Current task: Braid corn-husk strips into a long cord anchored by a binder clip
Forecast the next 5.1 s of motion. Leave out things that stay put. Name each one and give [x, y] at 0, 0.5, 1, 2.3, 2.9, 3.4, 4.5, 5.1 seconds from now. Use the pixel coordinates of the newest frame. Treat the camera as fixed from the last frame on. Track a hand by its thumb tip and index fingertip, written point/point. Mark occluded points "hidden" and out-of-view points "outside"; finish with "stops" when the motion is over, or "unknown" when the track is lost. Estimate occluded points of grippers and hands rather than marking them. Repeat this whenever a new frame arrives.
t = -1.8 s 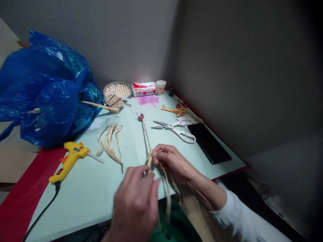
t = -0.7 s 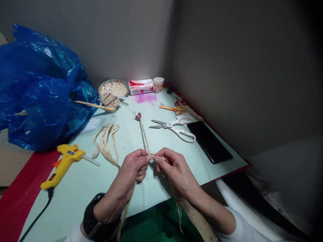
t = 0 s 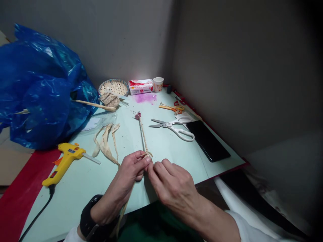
left hand: [153, 156]/[148, 161] [152, 157]/[149, 162] [148, 157]/[147, 165] [152, 159]/[151, 159] [154, 160]/[150, 160] [152, 155]/[149, 164] [151, 159]/[148, 165] [144, 170]/[147, 173]
right hand: [157, 172]/[150, 169] [165, 162]/[165, 169] [148, 156]/[147, 162] [148, 155]/[149, 162] [152, 156]/[152, 164] [155, 159]/[154, 163] [148, 160]/[150, 164] [149, 158]/[147, 165]

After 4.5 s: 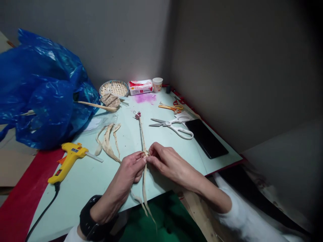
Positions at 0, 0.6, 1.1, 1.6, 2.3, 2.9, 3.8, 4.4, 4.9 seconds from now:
left hand: [151, 156]/[149, 161] [145, 166]/[148, 170] [159, 184]/[161, 188] [156, 156]/[155, 157] [156, 153]/[151, 161] [154, 154]/[156, 160] [149, 159]/[146, 155] [156, 187]/[161, 192] [154, 157]/[155, 157]
right hand: [149, 157]/[151, 160] [150, 155]/[148, 162] [149, 155]/[150, 163] [153, 154]/[149, 162] [160, 158]/[158, 161] [163, 186]/[152, 172] [149, 158]/[149, 170] [147, 158]/[144, 167] [151, 156]/[152, 166]

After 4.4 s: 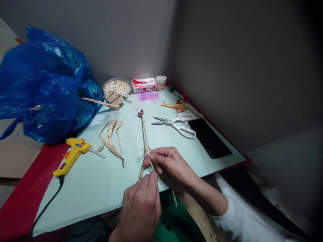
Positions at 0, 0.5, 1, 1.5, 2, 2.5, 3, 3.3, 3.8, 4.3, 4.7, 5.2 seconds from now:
left hand: [156, 185]/[162, 189] [155, 155]/[156, 155] [156, 159]/[156, 162] [155, 155]/[152, 161] [154, 155]/[153, 165] [154, 160]/[154, 167] [152, 161]/[156, 166] [153, 161]/[155, 170] [145, 166]/[151, 174] [156, 187]/[163, 190] [151, 160]/[148, 158] [151, 158]/[149, 162]
right hand: [149, 156]/[146, 164] [153, 153]/[153, 164] [157, 157]/[154, 162] [158, 158]/[160, 166] [164, 175]/[152, 163] [174, 168]/[170, 163] [153, 158]/[149, 163] [154, 158]/[152, 166] [150, 156]/[151, 166] [150, 157]/[151, 164] [153, 154]/[155, 164] [156, 159]/[156, 168]

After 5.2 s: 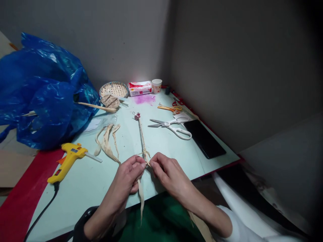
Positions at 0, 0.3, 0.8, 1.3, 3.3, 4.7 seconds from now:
left hand: [148, 161]/[145, 165] [151, 160]/[147, 163] [150, 160]/[147, 169] [152, 163]/[150, 172] [143, 175]/[147, 175] [151, 162]/[148, 172]
right hand: [152, 161]/[153, 170] [154, 163]/[154, 170] [158, 173]/[148, 169] [166, 180]/[156, 178] [145, 159]/[147, 167] [159, 176]/[151, 175]

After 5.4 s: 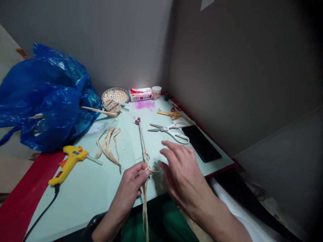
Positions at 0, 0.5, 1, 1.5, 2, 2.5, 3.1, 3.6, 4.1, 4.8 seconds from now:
right hand: [167, 162]/[161, 154] [149, 167]/[147, 173] [150, 165]/[147, 174] [152, 164]/[150, 175] [154, 165]/[148, 172] [157, 169]/[156, 176] [159, 189]/[154, 186] [162, 170]/[160, 163] [151, 171]/[151, 176] [150, 170]/[150, 180]

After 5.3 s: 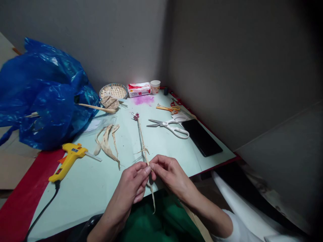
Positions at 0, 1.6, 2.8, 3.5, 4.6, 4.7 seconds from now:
left hand: [152, 165]/[151, 174] [150, 169]/[150, 180] [143, 174]/[141, 166] [156, 167]/[152, 172] [154, 170]/[152, 178] [155, 171]/[152, 179]
right hand: [150, 163]/[149, 173] [166, 168]/[162, 163] [150, 165]/[147, 178] [152, 173]/[152, 172] [161, 197]/[152, 184] [162, 196]/[154, 190]

